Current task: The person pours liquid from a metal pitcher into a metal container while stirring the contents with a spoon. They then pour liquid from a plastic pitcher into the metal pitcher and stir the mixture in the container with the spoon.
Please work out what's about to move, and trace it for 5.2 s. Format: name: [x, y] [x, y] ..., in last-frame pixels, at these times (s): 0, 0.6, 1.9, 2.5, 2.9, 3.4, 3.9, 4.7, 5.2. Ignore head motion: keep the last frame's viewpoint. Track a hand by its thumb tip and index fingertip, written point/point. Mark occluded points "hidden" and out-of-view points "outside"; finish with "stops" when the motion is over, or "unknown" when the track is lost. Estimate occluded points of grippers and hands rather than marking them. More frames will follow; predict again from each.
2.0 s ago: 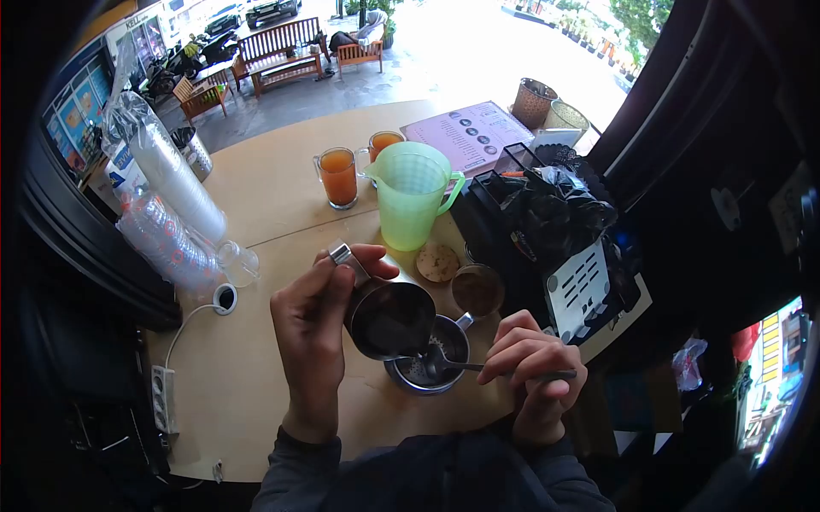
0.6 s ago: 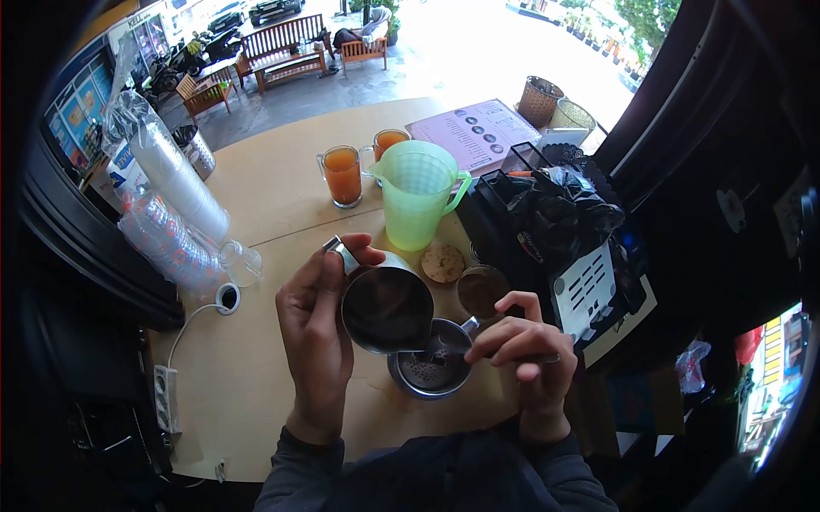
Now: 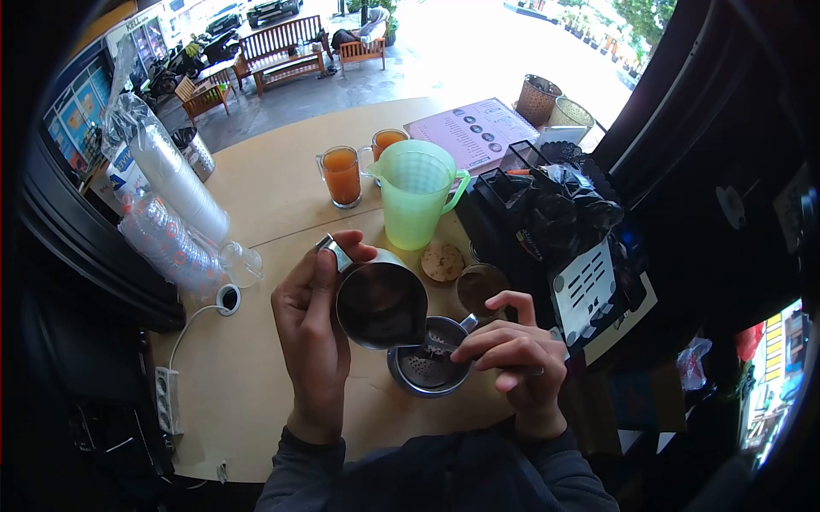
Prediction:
stainless steel pitcher: [381, 300] [391, 309] [393, 310] [394, 322] [396, 318] [399, 314] [398, 317] [370, 296] [380, 291]
metal spoon: [455, 356] [466, 359] [448, 361] [461, 359] [455, 368] [461, 369] [472, 372] [466, 381] [541, 308]
left hand: [317, 249]/[351, 235] [336, 262]/[371, 249] [339, 260]/[371, 244] [345, 274]/[376, 258] [350, 271]/[379, 257] [352, 267]/[382, 252] [347, 266]/[377, 254] [297, 256]/[328, 231] [308, 256]/[335, 231]
right hand: [491, 395]/[484, 363] [472, 433]/[493, 392] [492, 413]/[481, 372] [512, 394]/[494, 371] [505, 404]/[489, 386] [460, 437]/[478, 406] [514, 438]/[497, 399] [512, 448]/[491, 400] [581, 310]/[561, 308]

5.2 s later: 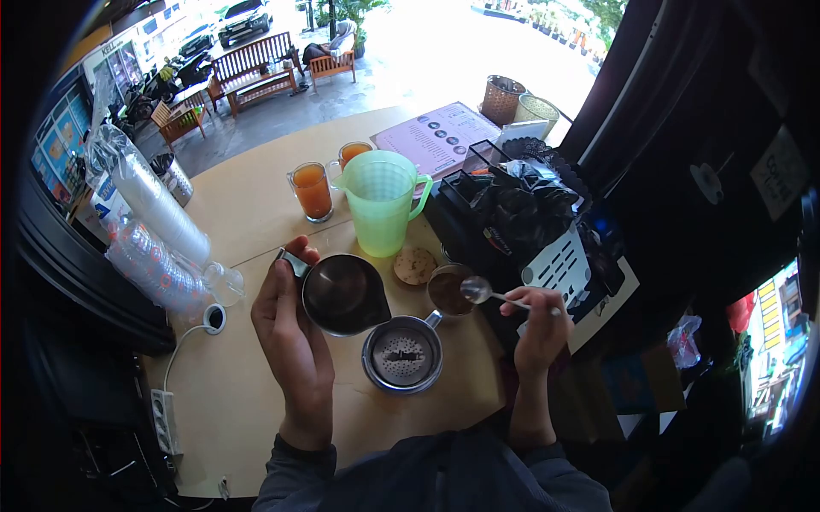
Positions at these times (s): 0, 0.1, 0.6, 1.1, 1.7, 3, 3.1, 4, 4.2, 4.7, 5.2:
stainless steel pitcher: [343, 293] [344, 296] [342, 293] [343, 294] [346, 299] [355, 320] stops
metal spoon: [505, 298] [495, 300] [458, 296] [454, 294] [478, 291] [453, 364] [459, 361] [432, 358] [433, 364] [422, 350] [429, 353]
left hand: [276, 266]/[300, 241] [277, 267]/[301, 242] [275, 266]/[299, 241] [275, 267]/[302, 241] [278, 269]/[303, 245] [306, 271]/[339, 257] [306, 272]/[338, 258] [299, 264]/[329, 250] [297, 262]/[328, 251] [310, 263]/[339, 254] [311, 264]/[337, 256]
right hand: [544, 296]/[526, 297] [525, 284]/[510, 294] [464, 284]/[464, 295] [452, 287]/[455, 293] [513, 275]/[498, 286] [526, 402]/[483, 363] [541, 388]/[495, 355] [450, 417]/[453, 377] [493, 395]/[458, 366] [510, 368]/[452, 355] [521, 352]/[460, 355]

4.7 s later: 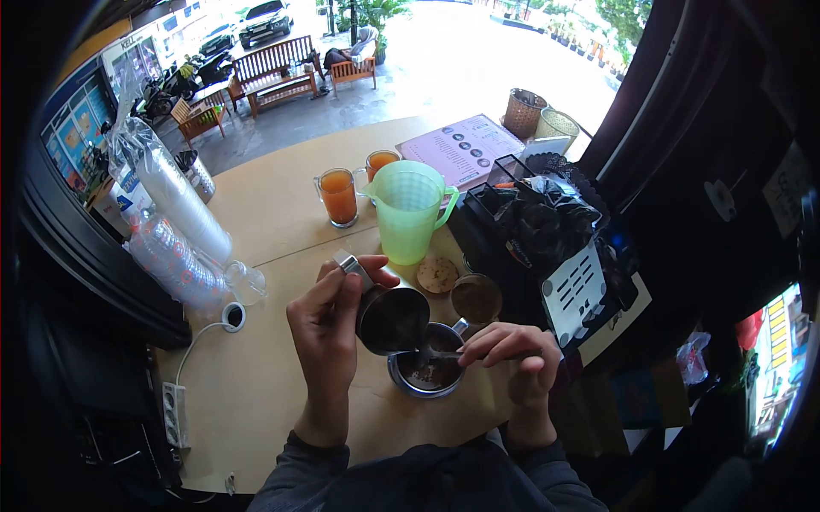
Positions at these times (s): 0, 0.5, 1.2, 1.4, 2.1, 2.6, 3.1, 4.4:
right hand: [536, 372]/[479, 360] [545, 358]/[486, 360] [535, 370]/[480, 362] [538, 373]/[484, 364] [460, 445]/[474, 400] [520, 427]/[481, 387] [510, 434]/[482, 386] [484, 442]/[471, 391]

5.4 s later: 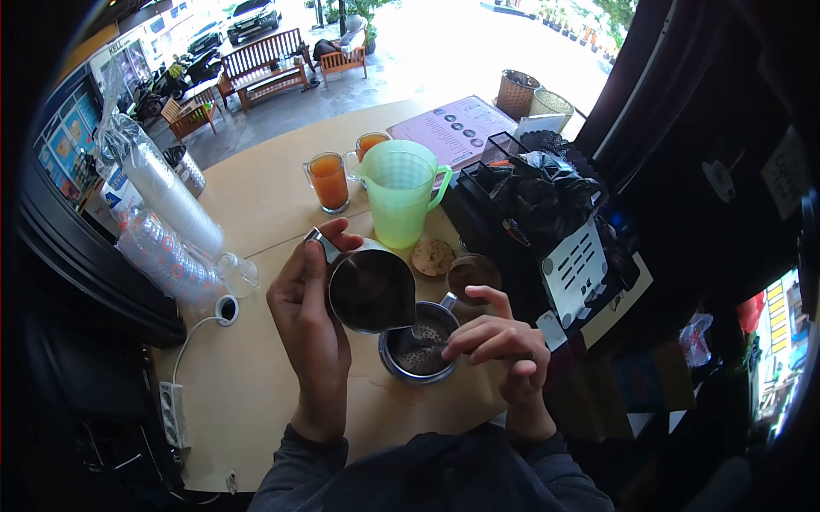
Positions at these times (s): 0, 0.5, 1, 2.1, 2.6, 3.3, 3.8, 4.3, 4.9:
stainless steel pitcher: [370, 288] [373, 291] [376, 293] [379, 289] [376, 284] [367, 282] [371, 285] [379, 293] [390, 302]
metal spoon: [443, 346] [443, 341] [452, 345] [534, 282] [491, 265] [480, 257] [502, 281] [515, 338] [473, 353]
left hand: [305, 239]/[338, 223] [310, 238]/[345, 224] [314, 243]/[350, 228] [319, 239]/[351, 225] [314, 236]/[346, 224] [305, 234]/[336, 223] [310, 236]/[342, 224] [318, 245]/[353, 231] [346, 258]/[371, 244]
right hand: [540, 369]/[470, 360] [542, 369]/[476, 354] [537, 394]/[480, 361] [590, 296]/[565, 291] [504, 242]/[505, 253] [484, 237]/[489, 248] [541, 275]/[527, 279] [602, 370]/[577, 344] [520, 403]/[506, 369]

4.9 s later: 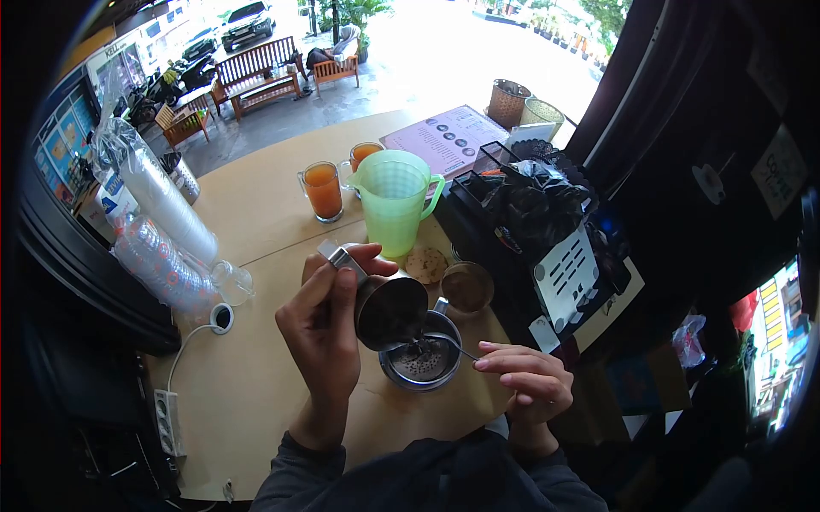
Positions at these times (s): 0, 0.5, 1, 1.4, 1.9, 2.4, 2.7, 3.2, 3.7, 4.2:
metal spoon: [469, 356] [465, 360] [458, 349] [449, 350] [443, 367] [446, 364] [446, 355] [443, 360] [453, 350] [436, 360]
right hand: [516, 403]/[501, 371] [517, 414]/[489, 373] [540, 377]/[484, 361] [527, 380]/[479, 359] [509, 411]/[472, 377] [528, 417]/[479, 381] [506, 417]/[471, 380] [515, 414]/[475, 379] [528, 412]/[482, 374] [525, 401]/[471, 376]

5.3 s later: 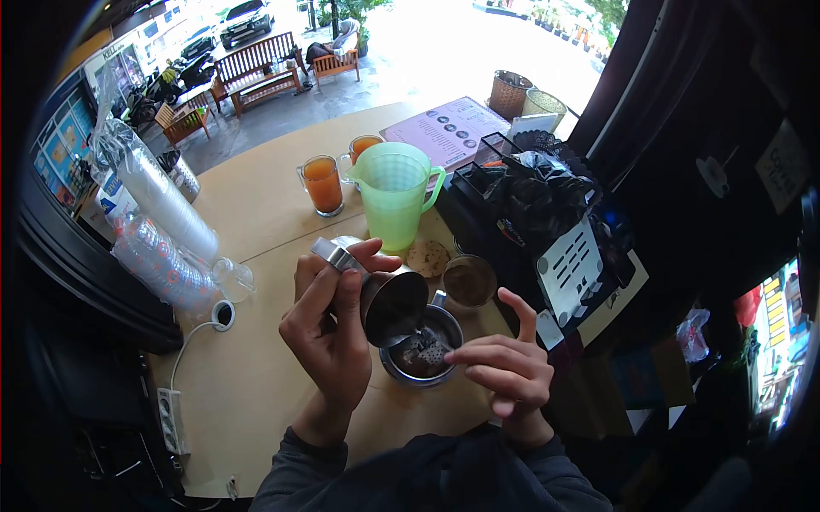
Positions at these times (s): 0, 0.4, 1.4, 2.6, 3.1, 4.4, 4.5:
stainless steel pitcher: [389, 302] [386, 309] [380, 307] [392, 298] [384, 303] [385, 303] [373, 298]
metal spoon: [445, 352] [443, 357] [444, 340] [456, 337] [455, 351] [445, 345] [456, 334]
left hand: [347, 263]/[372, 247] [343, 264]/[366, 245] [340, 263]/[363, 252] [356, 267]/[376, 251] [338, 264]/[362, 249] [337, 257]/[361, 237] [312, 247]/[349, 235]
right hand: [497, 424]/[471, 379] [525, 409]/[474, 374] [545, 363]/[479, 357] [554, 367]/[487, 356] [551, 376]/[481, 367] [552, 367]/[484, 358] [559, 366]/[491, 351]

